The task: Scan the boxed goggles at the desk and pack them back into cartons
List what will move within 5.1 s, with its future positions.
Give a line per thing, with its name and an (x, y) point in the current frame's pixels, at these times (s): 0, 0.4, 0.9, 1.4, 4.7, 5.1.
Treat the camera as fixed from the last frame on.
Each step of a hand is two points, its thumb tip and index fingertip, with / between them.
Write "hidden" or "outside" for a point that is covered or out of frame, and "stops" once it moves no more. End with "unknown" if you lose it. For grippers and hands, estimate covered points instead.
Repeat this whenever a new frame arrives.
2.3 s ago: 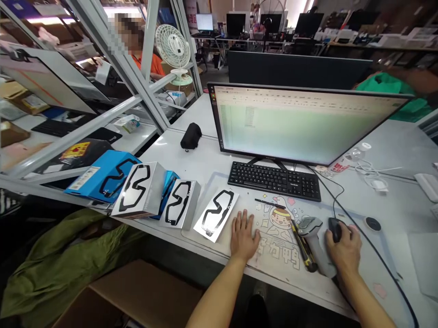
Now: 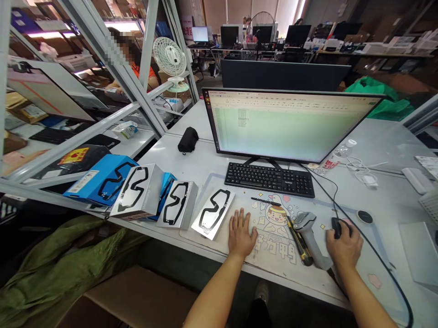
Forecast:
left hand: (252, 228)/(249, 213) (252, 228)/(249, 213) (252, 227)/(249, 213) (252, 227)/(249, 213) (415, 272)/(382, 268) (247, 238)/(247, 220)

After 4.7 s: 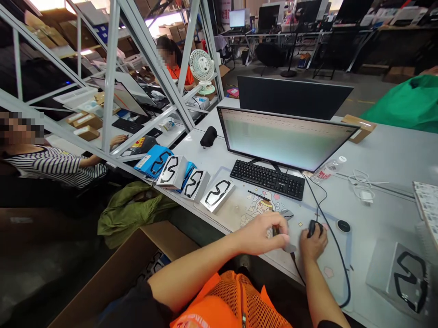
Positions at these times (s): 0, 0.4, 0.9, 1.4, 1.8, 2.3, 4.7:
black computer mouse: hidden (311, 227) (307, 223) (307, 223) (306, 223) (306, 223) (257, 205)
left hand: (285, 239)/(280, 238) (237, 218)/(241, 206) (238, 216)/(241, 204) (237, 216)/(241, 204) (238, 216)/(241, 204) (238, 216)/(241, 205) (149, 155)/(156, 162)

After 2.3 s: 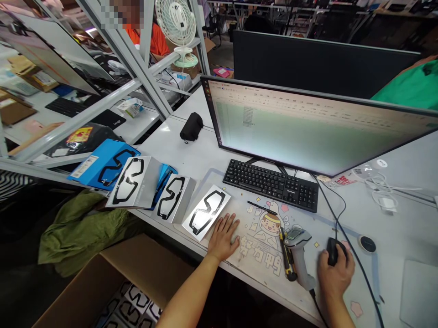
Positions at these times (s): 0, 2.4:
black computer mouse: (332, 251) (278, 251)
large blue goggle box: (104, 166) (114, 168)
left hand: (235, 237)/(239, 220) (99, 154)/(113, 165)
right hand: (325, 251)/(337, 244) (189, 202)/(206, 197)

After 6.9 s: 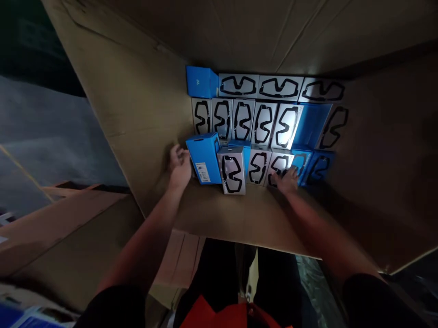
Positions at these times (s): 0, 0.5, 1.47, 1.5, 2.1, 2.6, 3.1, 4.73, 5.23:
large blue goggle box: (205, 159) (203, 159) (207, 157) (206, 156) (206, 158) (225, 169) (249, 78) (236, 79) (236, 80)
white goggle box: (232, 172) (225, 169) (311, 124) stops
left hand: (193, 152)/(183, 144) (215, 151)/(191, 135) (215, 149)/(191, 135) (215, 148)/(191, 135) (216, 150)/(192, 135) (214, 161)/(200, 138) (132, 140)/(100, 114) (135, 139)/(135, 132) unknown
right hand: (275, 170)/(291, 166) (216, 173)/(231, 149) (300, 133)/(317, 119) (300, 134)/(316, 119) (230, 170)/(248, 153) (237, 186)/(241, 143) (252, 103)/(250, 67) (253, 90)/(259, 81) (252, 86)/(262, 69)

